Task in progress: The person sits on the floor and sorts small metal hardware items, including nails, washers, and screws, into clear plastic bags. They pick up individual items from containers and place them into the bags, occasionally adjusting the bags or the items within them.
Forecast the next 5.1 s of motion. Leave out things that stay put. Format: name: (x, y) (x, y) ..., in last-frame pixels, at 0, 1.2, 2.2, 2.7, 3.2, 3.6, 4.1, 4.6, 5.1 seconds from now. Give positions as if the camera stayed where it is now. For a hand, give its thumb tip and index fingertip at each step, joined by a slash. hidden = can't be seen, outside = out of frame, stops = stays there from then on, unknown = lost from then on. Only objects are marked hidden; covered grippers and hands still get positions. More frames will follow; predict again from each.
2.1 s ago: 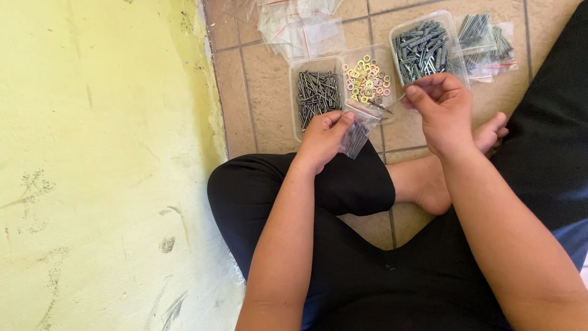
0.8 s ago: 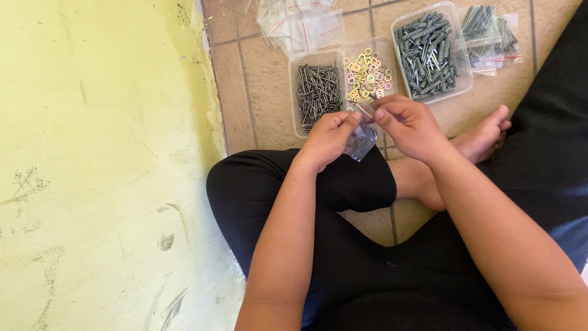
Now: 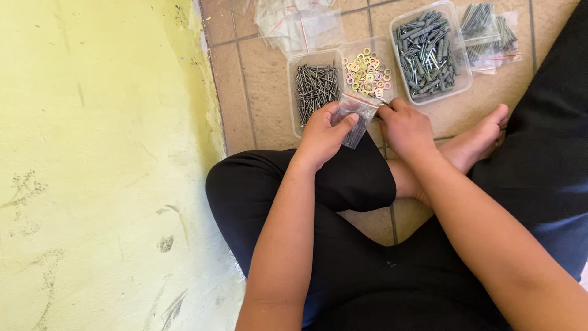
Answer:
small clear zip bag of nails: (356, 120) (363, 129) (364, 134) (363, 131) (354, 119) (354, 119) (356, 119) (355, 117) (360, 120)
steel nail: hidden (385, 101) (371, 110) hidden hidden hidden hidden hidden hidden
left hand: (355, 117)/(357, 107) (355, 118)/(363, 121) (357, 121)/(365, 130) (361, 116)/(364, 124) (363, 126)/(358, 106) stops
right hand: (383, 120)/(384, 115) (397, 93)/(411, 79) (376, 111)/(381, 103) (381, 107)/(374, 107) (388, 118)/(386, 106) (388, 119)/(387, 116) (382, 120)/(384, 113) (390, 106)/(391, 103) (405, 86)/(405, 88)

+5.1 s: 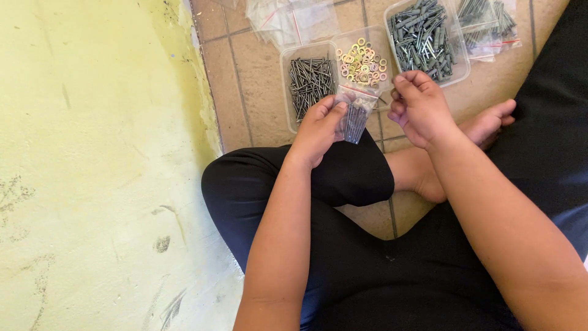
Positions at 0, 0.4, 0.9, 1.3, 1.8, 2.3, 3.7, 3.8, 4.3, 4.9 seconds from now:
small clear zip bag of nails: (355, 114) (358, 125) (357, 123) (360, 127) (359, 126) (360, 131) (346, 109) (346, 109) (346, 111) (358, 119)
steel nail: hidden (382, 91) (382, 90) (371, 105) hidden hidden hidden hidden hidden hidden
steel nail: hidden hidden hidden hidden (382, 96) (366, 102) hidden hidden hidden hidden
left hand: (339, 106)/(348, 100) (349, 113)/(357, 117) (347, 111)/(354, 119) (353, 114)/(359, 121) (357, 113)/(358, 119) (354, 113)/(356, 127) (357, 115)/(349, 93) (357, 115)/(349, 93) (355, 116)/(349, 96) (345, 108)/(357, 112)
right hand: (399, 77)/(400, 79) (383, 94)/(384, 81) (401, 80)/(415, 73) (383, 86)/(400, 83) (398, 74)/(411, 77) (377, 91)/(392, 89) (388, 101)/(388, 101) (388, 103)/(387, 98) (402, 125)/(403, 124) (396, 101)/(396, 67)

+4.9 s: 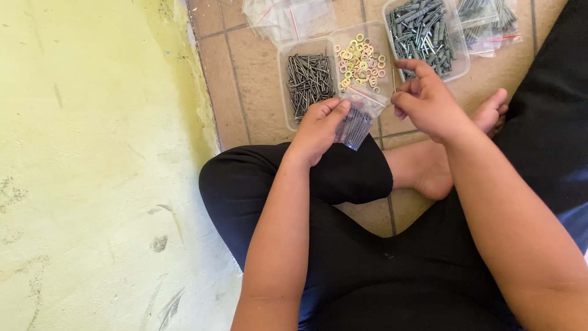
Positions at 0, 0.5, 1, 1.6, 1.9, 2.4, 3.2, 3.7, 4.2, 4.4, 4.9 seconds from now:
small clear zip bag of nails: (358, 117) (361, 124) (360, 123) (360, 128) (358, 126) (335, 99) (344, 101) (346, 100) (348, 98) (349, 107) (364, 123)
steel nail: hidden (386, 88) (388, 90) (368, 102) hidden hidden hidden hidden hidden hidden hidden
steel nail: hidden hidden hidden hidden hidden (364, 99) (367, 98) (366, 98) (369, 96) (380, 91) (373, 91)
left hand: (345, 106)/(357, 109) (351, 112)/(359, 119) (355, 114)/(360, 117) (352, 110)/(362, 116) (349, 106)/(361, 108) (343, 103)/(334, 85) (359, 113)/(347, 86) (358, 111)/(348, 86) (335, 94)/(341, 86) (333, 93)/(347, 93) (352, 110)/(359, 121)
right hand: (397, 99)/(397, 64) (398, 84)/(404, 71) (405, 80)/(411, 68) (372, 102)/(376, 94) (365, 106)/(364, 109) (380, 104)/(377, 96) (373, 106)/(373, 106) (370, 108)/(374, 106) (373, 101)/(373, 92) (387, 91)/(386, 62) (381, 91)/(387, 74)

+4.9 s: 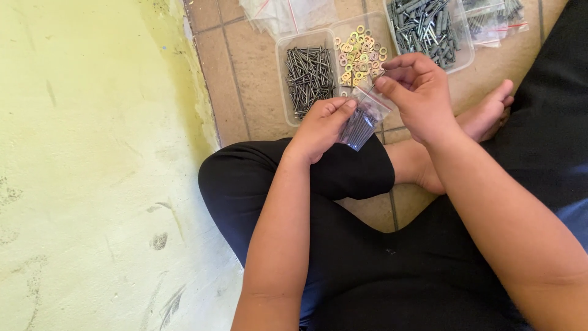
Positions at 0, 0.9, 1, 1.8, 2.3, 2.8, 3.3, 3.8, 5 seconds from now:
small clear zip bag of nails: (364, 118) (360, 121) (361, 117) (345, 103) (352, 111) (354, 117) (357, 118) stops
steel nail: hidden hidden hidden hidden (384, 66) (378, 81) (370, 92) (363, 93) hidden
left hand: (352, 105)/(359, 116) (348, 101)/(359, 105) (356, 101)/(365, 102) (353, 99)/(346, 78) (339, 97)/(350, 99) (341, 99)/(355, 101) (345, 100)/(358, 109) (348, 103)/(358, 114) (347, 98)/(361, 108)
right hand: (381, 85)/(388, 67) (371, 95)/(361, 99) (392, 69)/(379, 72) (379, 92)/(378, 91) (399, 66)/(404, 58) (398, 73)/(399, 66) (384, 89)/(384, 82) (372, 91)/(369, 87) (364, 101)/(361, 99)

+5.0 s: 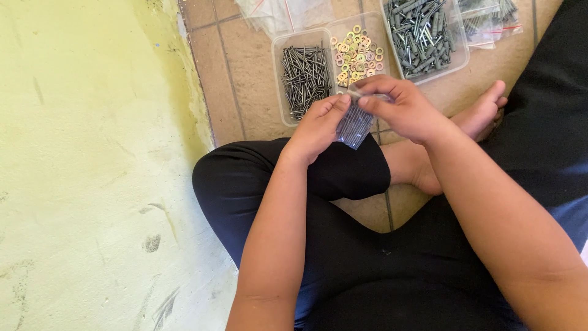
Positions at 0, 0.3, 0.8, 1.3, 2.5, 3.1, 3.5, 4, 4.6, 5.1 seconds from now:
small clear zip bag of nails: (356, 120) (348, 108) (338, 98) (343, 103) (348, 114) (348, 115) (349, 113) (350, 116) (352, 121) (359, 130)
steel nail: hidden hidden hidden hidden (387, 78) (379, 86) (386, 81) (377, 89) (375, 91) (366, 94)
left hand: (344, 99)/(358, 108) (351, 115)/(349, 94) (347, 106)/(340, 84) (328, 90)/(342, 90) (338, 99)/(348, 104) (337, 98)/(350, 104) (337, 97)/(349, 102) (344, 104)/(351, 101) (347, 105)/(352, 107) (350, 107)/(364, 113)
right hand: (361, 102)/(357, 99) (388, 71)/(381, 67) (373, 95)/(371, 96) (388, 77)/(387, 69) (411, 69)/(412, 62) (401, 77)/(400, 72) (405, 75)/(405, 68) (398, 78)/(398, 71) (390, 82)/(391, 75) (377, 83)/(381, 77)

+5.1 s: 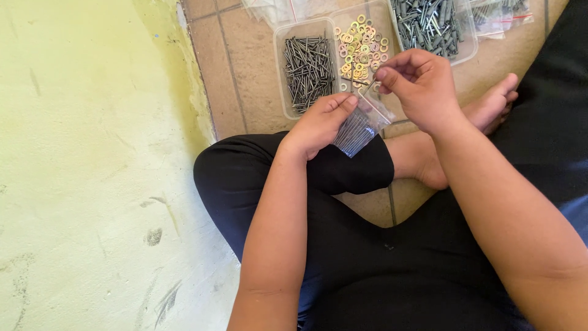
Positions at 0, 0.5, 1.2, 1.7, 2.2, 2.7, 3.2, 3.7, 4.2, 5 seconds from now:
small clear zip bag of nails: (361, 125) (359, 123) (358, 117) (331, 87) (335, 86) (336, 86) (359, 111) (360, 111) (358, 111) (364, 118)
steel nail: hidden hidden hidden hidden hidden hidden (393, 65) (387, 66) (388, 63) (369, 83)
left hand: (352, 102)/(367, 107) (349, 98)/(359, 108) (355, 103)/(360, 90) (343, 96)/(329, 65) (344, 94)/(330, 63) (335, 92)/(335, 68) (346, 97)/(359, 99) (346, 95)/(361, 97) (346, 95)/(359, 99) (349, 98)/(364, 104)
right hand: (380, 76)/(385, 70) (370, 93)/(366, 92) (366, 92)/(365, 87) (370, 92)/(368, 83) (367, 88)/(369, 81) (382, 93)/(380, 88) (397, 66)/(400, 47) (404, 54)/(414, 42) (411, 52)/(422, 43) (384, 75)/(392, 71)

